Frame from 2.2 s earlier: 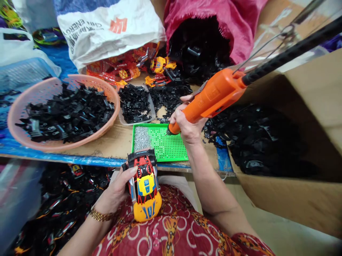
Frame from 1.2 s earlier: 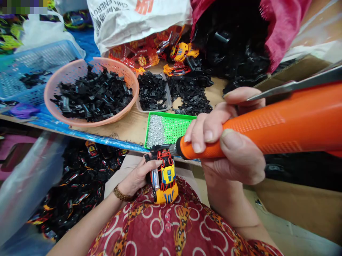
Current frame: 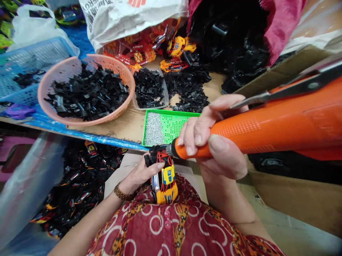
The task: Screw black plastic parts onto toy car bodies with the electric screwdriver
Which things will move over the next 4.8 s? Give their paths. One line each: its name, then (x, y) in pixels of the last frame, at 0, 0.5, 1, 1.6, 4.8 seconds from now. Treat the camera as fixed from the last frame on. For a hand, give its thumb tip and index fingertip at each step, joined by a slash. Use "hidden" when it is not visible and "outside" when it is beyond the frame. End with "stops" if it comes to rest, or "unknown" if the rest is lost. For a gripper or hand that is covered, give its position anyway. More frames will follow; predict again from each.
orange electric screwdriver: (265, 128) (273, 126) (269, 122) (277, 113) (248, 104)
assembled yellow toy car with black spoiler: (164, 176) (163, 174) (159, 164) (156, 154) hidden
left hand: (166, 162)/(167, 159) (154, 162)/(165, 166) unknown

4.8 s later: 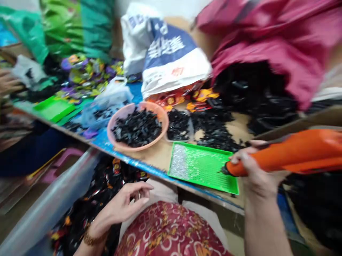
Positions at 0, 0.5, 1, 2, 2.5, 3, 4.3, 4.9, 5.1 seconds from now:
orange electric screwdriver: (286, 155) (329, 153) outside outside stops
yellow and red toy car body: (205, 95) (205, 95) (209, 89) (232, 178) (263, 199) (255, 198) (213, 181) (218, 174) (213, 178)
black toy car chassis: hidden hidden hidden hidden hidden (227, 91) hidden (200, 175) (200, 178)
left hand: (150, 196)/(155, 191) (205, 110)/(205, 101) (202, 101)/(204, 93) (218, 117)/(206, 124) unknown
right hand: (247, 151)/(264, 145) (260, 152)/(274, 148) (276, 138)/(289, 134) (225, 185)/(241, 165) (248, 198)/(268, 191) (242, 195)/(262, 190) (214, 197)/(221, 168) (208, 187)/(220, 167) (208, 191)/(219, 168)

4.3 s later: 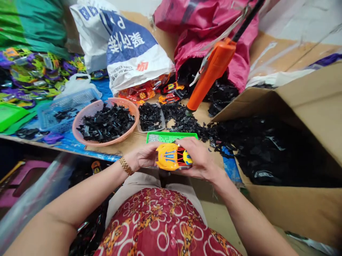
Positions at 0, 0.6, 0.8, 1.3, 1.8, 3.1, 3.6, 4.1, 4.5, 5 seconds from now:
yellow and red toy car body: (174, 157) (181, 152) (179, 156) (191, 161) (192, 158) hidden hidden outside (212, 191) (193, 170)
black toy car chassis: hidden (165, 155) (165, 158) (179, 165) (184, 166) hidden hidden (228, 245) (196, 192) (184, 176)
right hand: (175, 168)/(175, 144) (172, 163)/(181, 146) (174, 167)/(181, 148) (194, 165)/(180, 149) (200, 158)/(181, 144) unknown

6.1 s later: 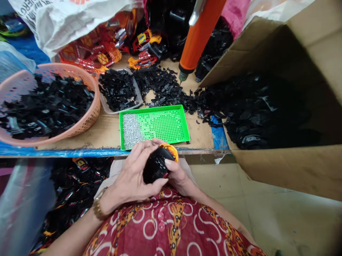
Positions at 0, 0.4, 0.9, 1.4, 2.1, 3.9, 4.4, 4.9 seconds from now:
yellow and red toy car body: (168, 155) (160, 159) (152, 154) (151, 156) (155, 157) (161, 153) (153, 150) (152, 156)
black toy car chassis: (157, 166) (151, 177) (151, 174) (150, 178) (155, 178) (157, 176) (150, 174) (146, 179)
small black plastic part: hidden hidden hidden hidden hidden (211, 113) (172, 143) (171, 153)
left hand: (162, 171)/(162, 150) (152, 158)/(160, 153) (144, 156)/(150, 154) (149, 158)/(153, 154) (149, 156)/(155, 149) (162, 151)/(166, 145) (149, 152)/(163, 144) (147, 158)/(163, 151)
right hand: (166, 160)/(155, 147) (161, 161)/(147, 153) (159, 167)/(155, 145) (157, 170)/(155, 156) (168, 166)/(164, 153) (218, 108)/(214, 106) (170, 143)/(169, 139) (170, 154)/(166, 151)

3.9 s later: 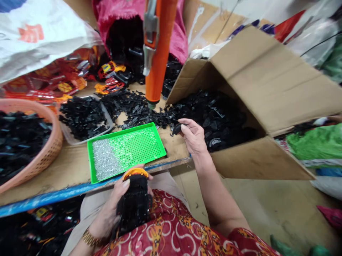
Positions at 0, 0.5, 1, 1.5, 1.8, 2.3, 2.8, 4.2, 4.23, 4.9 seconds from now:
yellow and red toy car body: (136, 177) (127, 176) (126, 184) (125, 186) (127, 185) (129, 184) (130, 184) (131, 190) stops
black toy car chassis: (134, 204) (126, 204) (122, 212) (130, 215) (131, 214) (133, 214) (132, 214) (133, 219) (132, 219) (132, 225)
small black plastic part: (177, 129) (146, 163) (147, 174) (137, 180) (138, 183) (139, 181) (144, 176) (135, 189) (135, 190) (138, 191)
left hand: (135, 175)/(142, 166) (122, 180)/(139, 166) (120, 187)/(140, 174) (130, 189)/(137, 182) (133, 190)/(139, 183) (132, 187)/(137, 180) (132, 189)/(139, 184) (128, 184)/(140, 188) (127, 184)/(140, 187) (131, 191)/(134, 206)
right hand: (180, 124)/(179, 122) (145, 164)/(144, 160) (146, 176)/(142, 173) (138, 182)/(135, 179) (140, 180)/(138, 186) (137, 185)/(136, 183) (138, 180)/(136, 176) (133, 191)/(130, 190) (133, 190)/(130, 190) (136, 193)/(137, 194)

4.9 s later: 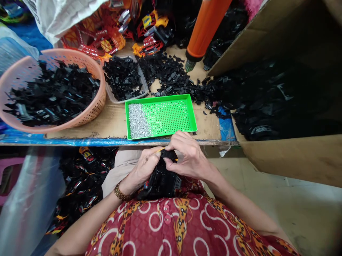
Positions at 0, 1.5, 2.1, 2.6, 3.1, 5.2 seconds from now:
orange electric screwdriver: (206, 27) (206, 27) (206, 27) (206, 27) (206, 27) (235, 55)
yellow and red toy car body: (161, 153) (161, 155) (156, 155) (156, 150) (161, 150) (157, 142)
black toy car chassis: (162, 178) (161, 178) (159, 177) (155, 174) (158, 170) (156, 161)
small black plastic part: (169, 154) (164, 155) (160, 154) (159, 150) (162, 149) (158, 143)
left hand: (163, 152)/(164, 165) (169, 156)/(171, 162) (165, 157)/(166, 160) (162, 152)/(164, 157) (163, 152)/(164, 154) (161, 143)/(161, 149)
right hand: (167, 156)/(168, 157) (169, 158)/(173, 153) (163, 150)/(170, 151) (168, 156)/(170, 158) (244, 93)/(243, 92) (195, 76)/(202, 71)

